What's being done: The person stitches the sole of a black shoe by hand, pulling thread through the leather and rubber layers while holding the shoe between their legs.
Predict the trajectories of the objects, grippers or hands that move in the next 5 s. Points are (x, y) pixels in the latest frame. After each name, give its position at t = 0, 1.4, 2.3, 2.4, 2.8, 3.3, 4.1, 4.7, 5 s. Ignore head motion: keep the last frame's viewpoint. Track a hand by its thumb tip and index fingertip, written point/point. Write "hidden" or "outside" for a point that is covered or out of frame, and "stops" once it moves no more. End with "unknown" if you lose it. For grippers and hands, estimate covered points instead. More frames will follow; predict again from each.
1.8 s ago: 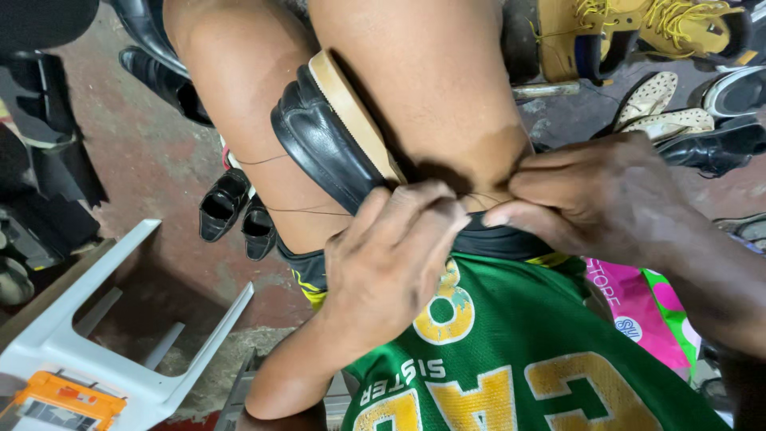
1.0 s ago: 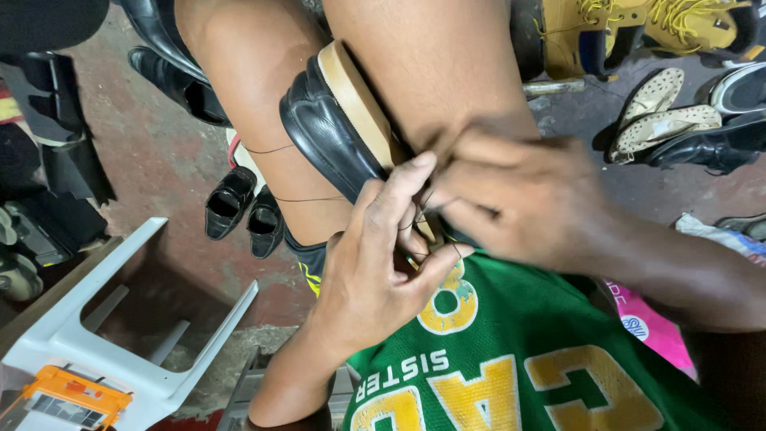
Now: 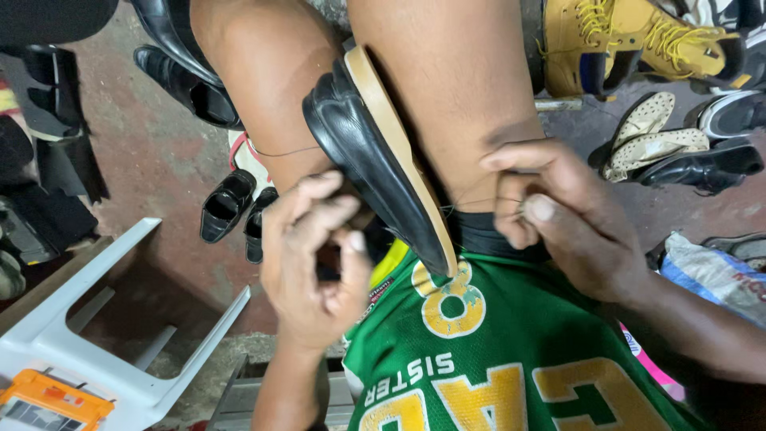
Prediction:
black leather shoe with tan sole: (383, 162) (385, 160) (383, 164) (386, 169) (386, 172) (385, 170) (367, 186) (365, 180) (376, 179)
stitching awl with wooden handle: (522, 210) (476, 221) (455, 207) (477, 216) (522, 214) (531, 212) (544, 210) (432, 245) (441, 228)
black stitching thread: (467, 204) (457, 199) (535, 166) (544, 160) (533, 156) (535, 135) (483, 182) (456, 163) (456, 163)
left hand: (368, 228)/(354, 200) (314, 212)/(307, 195) (348, 217)/(321, 246) (349, 230)/(350, 228) (395, 233)/(383, 209) (392, 227)/(362, 222) (378, 270)/(386, 217) (400, 263)/(398, 232) (412, 258)/(398, 218)
right hand: (510, 211)/(483, 167) (435, 256)/(441, 163) (430, 267)/(457, 211) (456, 246)/(480, 219) (518, 178)/(514, 215) (480, 158)/(501, 198) (529, 207)/(501, 177) (458, 259)/(424, 234) (468, 236)/(435, 217)

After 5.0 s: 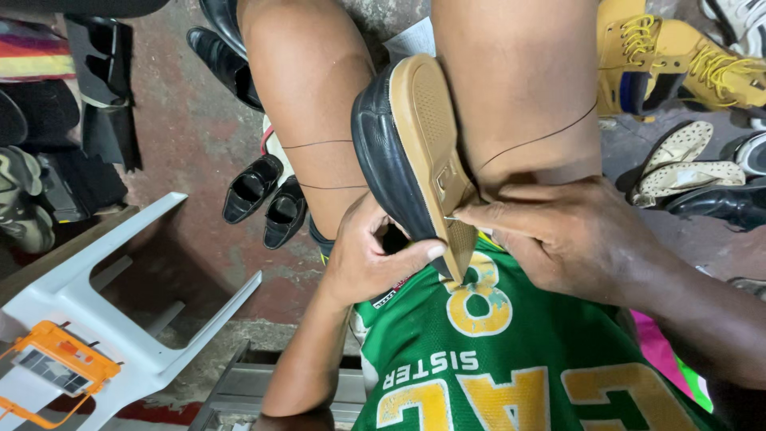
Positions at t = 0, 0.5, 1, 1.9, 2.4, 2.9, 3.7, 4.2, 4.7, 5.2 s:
black leather shoe with tan sole: (413, 165) (409, 154) (411, 154) (493, 126) (426, 140) (421, 143) (435, 146) (413, 142) (405, 129) (415, 140)
stitching awl with wooden handle: (469, 220) (462, 209) (462, 210) (575, 154) (475, 187) (466, 194) (497, 191) (566, 171) (530, 199) (500, 236)
black stitching thread: (497, 157) (497, 157) (497, 157) (350, 126) (494, 133) (494, 140) (507, 146) (496, 182) (493, 209) (525, 174)
left hand: (437, 246)/(429, 205) (445, 240)/(437, 195) (438, 238)/(428, 192) (363, 217)/(364, 219) (402, 176)/(411, 169) (424, 198)/(429, 190) (417, 205)/(429, 188) (432, 208)/(406, 187) (488, 222)/(482, 208) (395, 202)/(395, 153)
right hand: (495, 232)/(465, 209) (498, 216)/(457, 200) (472, 206)/(479, 202) (554, 168)/(533, 163) (498, 192)/(480, 178) (491, 202)/(461, 186) (484, 212)/(536, 191) (551, 181)/(609, 181) (513, 226)/(561, 208) (485, 250)/(488, 242)

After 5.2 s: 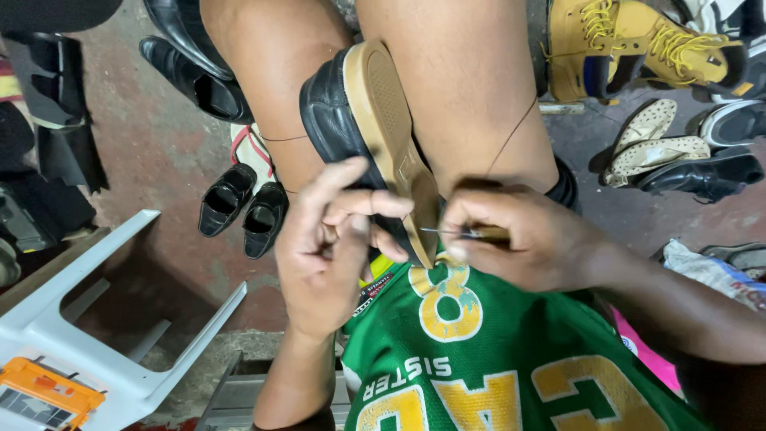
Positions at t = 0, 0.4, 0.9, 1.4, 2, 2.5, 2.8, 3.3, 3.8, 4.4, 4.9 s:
black leather shoe with tan sole: (371, 144) (372, 132) (362, 133) (361, 133) (370, 139) (372, 142) (373, 147) (383, 152) (376, 149) (381, 160) (387, 162)
stitching awl with wooden handle: (473, 233) (491, 220) (471, 222) (450, 225) (459, 200) (453, 207) (458, 210) (486, 208) (472, 197) hidden hidden
black stitching thread: (493, 165) (409, 231) (456, 180) (454, 162) (443, 174) (342, 203) (336, 202) (474, 187) (517, 148) (540, 152) (518, 133)
left hand: (357, 210)/(352, 159) (442, 250)/(425, 168) (450, 250)/(402, 154) (451, 244)/(400, 153) (294, 227)/(299, 235) (286, 199)/(246, 226) (244, 177)/(229, 186) (400, 206)/(389, 184) (391, 200)/(386, 202) (400, 224)/(400, 205) (404, 220)/(398, 199)
right hand: (459, 249)/(461, 240) (456, 245)/(448, 220) (638, 88)/(634, 66) (466, 210)/(451, 166) (405, 235)/(419, 157) (405, 234)/(417, 153) (417, 238)/(424, 157) (453, 238)/(469, 120) (437, 250)/(446, 170) (525, 133)/(522, 176) (500, 129)/(509, 168)

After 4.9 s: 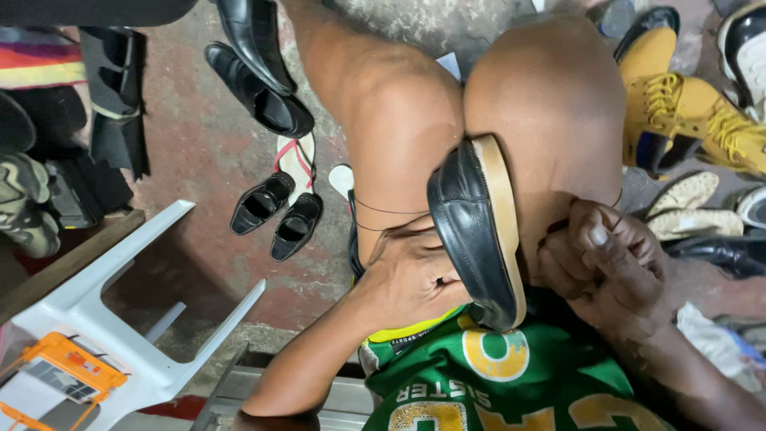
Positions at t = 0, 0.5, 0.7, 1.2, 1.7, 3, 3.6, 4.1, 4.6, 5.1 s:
black leather shoe with tan sole: (479, 230) (461, 228) (444, 240) (578, 245) (524, 267) (513, 234) (486, 224) (478, 286) (497, 298) (478, 259)
stitching awl with wooden handle: hidden (625, 284) (658, 319) hidden hidden hidden hidden hidden hidden hidden
black stitching thread: (586, 215) (535, 232) (548, 219) (700, 274) (639, 270) (512, 216) (486, 240) (619, 304) (489, 283) (488, 272)
left hand: (484, 290)/(484, 269) (469, 290)/(469, 269) (425, 292)/(439, 254) (419, 321)/(416, 325) (498, 309)/(484, 217) (472, 187)/(475, 166) (394, 255)/(390, 202) (372, 341)/(353, 325) (463, 253)/(446, 202) (398, 270)/(382, 237)
right hand: (604, 233)/(598, 267) (666, 256)/(603, 253) (682, 299)/(637, 286) (557, 351)/(554, 297) (600, 294)/(523, 271) (604, 238)/(507, 205) (562, 199)/(453, 234) (556, 251)/(461, 266) (562, 257)/(469, 251) (561, 247)/(471, 231)

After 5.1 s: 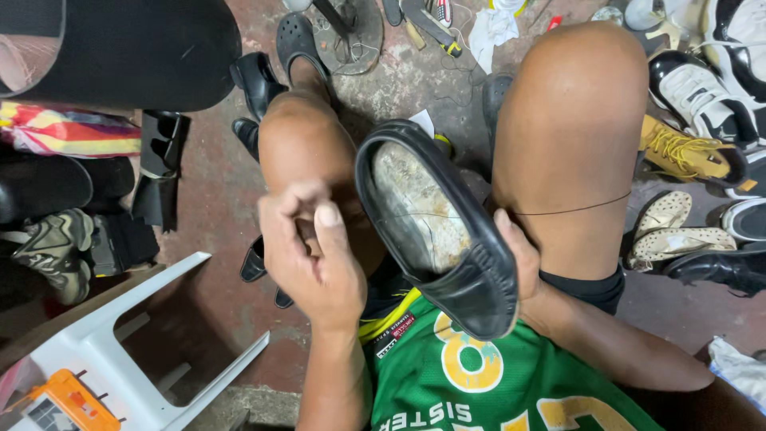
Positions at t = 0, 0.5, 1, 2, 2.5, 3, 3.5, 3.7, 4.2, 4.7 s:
black leather shoe with tan sole: (437, 230) (413, 202) (411, 229) (407, 207) (414, 201) (410, 199) (420, 213) (422, 215) (421, 208) (424, 200)
stitching awl with wooden handle: hidden hidden hidden (445, 251) (474, 242) (452, 235) (467, 245) (464, 244) (482, 233) (502, 222)
black stitching thread: (425, 215) (469, 190) (469, 190) (469, 190) (469, 190) (469, 190) (469, 190) (469, 190) (469, 190) (465, 185)
left hand: (336, 202)/(321, 178) (421, 246)/(428, 227) (387, 290)/(408, 252) (417, 265)/(425, 242) (425, 261)/(426, 222) (429, 253)/(429, 230) (425, 269)/(433, 241) (434, 271)/(440, 240) (434, 266)/(434, 243) (380, 245)/(375, 247)
right hand: (501, 204)/(430, 209) (491, 239)/(465, 202) (524, 255)/(504, 223) (476, 270)/(442, 237) (473, 243)/(451, 231) (467, 241)/(449, 230) (491, 253)/(466, 242) (484, 252)/(458, 240) (454, 248)/(451, 239) (482, 239)/(463, 231)

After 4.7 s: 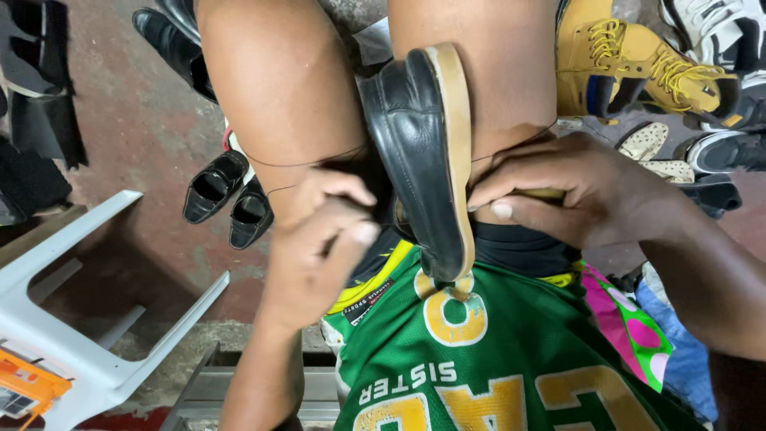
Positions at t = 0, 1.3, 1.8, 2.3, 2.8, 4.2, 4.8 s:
black leather shoe with tan sole: (425, 162) (398, 163) (400, 164) (395, 170) (394, 140) (405, 150) (400, 131)
stitching awl with wooden handle: (527, 194) (446, 215) (481, 198) (539, 187) (518, 217) hidden (467, 248)
black stitching thread: (497, 154) (479, 159) (472, 161) (479, 202) (496, 219) (483, 201) (502, 174)
left hand: (372, 226)/(365, 228) (397, 214)/(405, 198) (388, 224)/(395, 214) (419, 231)/(373, 229) (476, 239)/(478, 222) (463, 272)/(441, 166) (446, 259)/(431, 191)
right hand: (499, 215)/(476, 203) (463, 221)/(468, 205) (454, 222)/(508, 190) (531, 190)/(591, 185) (503, 227)/(556, 210) (589, 127)/(590, 104) (494, 240)/(480, 197)

